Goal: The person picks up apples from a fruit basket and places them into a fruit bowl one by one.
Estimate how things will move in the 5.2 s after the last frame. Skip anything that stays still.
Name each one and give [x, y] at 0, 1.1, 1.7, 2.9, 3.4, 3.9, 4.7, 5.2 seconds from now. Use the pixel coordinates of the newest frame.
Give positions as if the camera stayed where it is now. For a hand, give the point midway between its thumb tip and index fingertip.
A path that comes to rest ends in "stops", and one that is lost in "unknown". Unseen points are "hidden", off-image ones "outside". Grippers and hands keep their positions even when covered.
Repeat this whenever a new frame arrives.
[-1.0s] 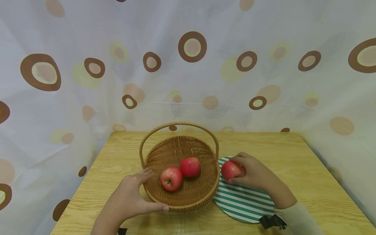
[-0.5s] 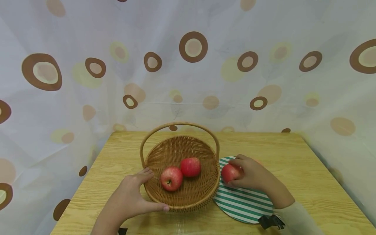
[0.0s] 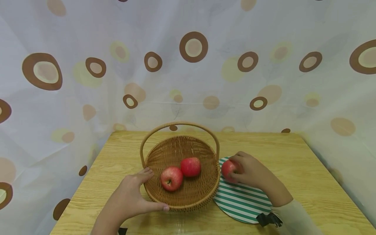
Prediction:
red apple: [231, 171] [230, 167] [230, 165] stops
right hand: [232, 166] [229, 164] [229, 161] [228, 159] [225, 163] [222, 167] [210, 175] [202, 175]

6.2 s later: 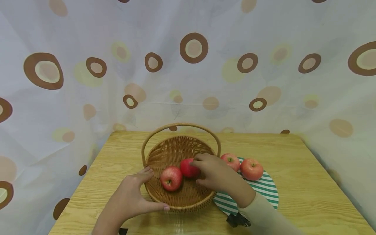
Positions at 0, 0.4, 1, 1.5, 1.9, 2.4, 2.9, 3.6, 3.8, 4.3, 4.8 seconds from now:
red apple: [190, 168] [190, 168] [190, 168] [190, 168] [190, 169] [190, 169] [190, 169] [189, 163] [188, 161] [188, 160] [193, 160]
right hand: [197, 171] [193, 167] [193, 166] [193, 167] [193, 167] [194, 168] [194, 168] [192, 161] [192, 160] [192, 161] [199, 161]

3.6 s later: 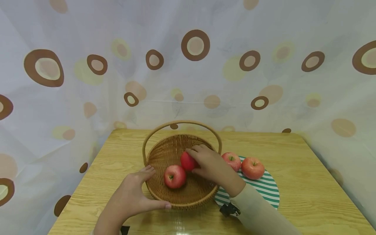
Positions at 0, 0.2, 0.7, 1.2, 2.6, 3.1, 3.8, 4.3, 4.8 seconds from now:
red apple: [190, 161] [189, 160] [189, 159] [195, 158] [216, 162] [226, 161] [233, 163] [235, 168] [234, 173]
right hand: [193, 160] [193, 159] [193, 160] [200, 160] [223, 165] [232, 165] [239, 166] [239, 170] [238, 175]

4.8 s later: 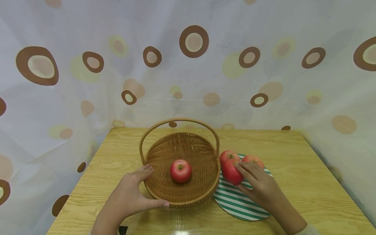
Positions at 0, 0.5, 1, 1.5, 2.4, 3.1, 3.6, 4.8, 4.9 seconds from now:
red apple: [233, 172] [232, 176] [230, 180] stops
right hand: [237, 173] [235, 177] [231, 181] [231, 182] [234, 187] [233, 185] [232, 184] [226, 175] [224, 177]

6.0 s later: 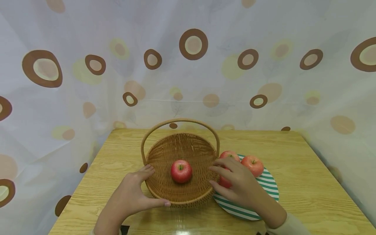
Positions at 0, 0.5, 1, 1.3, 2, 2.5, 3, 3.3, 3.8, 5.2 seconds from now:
right hand: [212, 173] [206, 172] [200, 170] [198, 170] [194, 171] [191, 170] [187, 168] [187, 169] [184, 168] [186, 179]

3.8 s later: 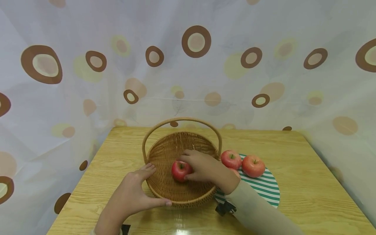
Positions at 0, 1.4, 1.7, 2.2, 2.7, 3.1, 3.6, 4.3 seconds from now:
right hand: [185, 167] [187, 178] [188, 177] [186, 176] [186, 174] [185, 174] [187, 175] [184, 171]

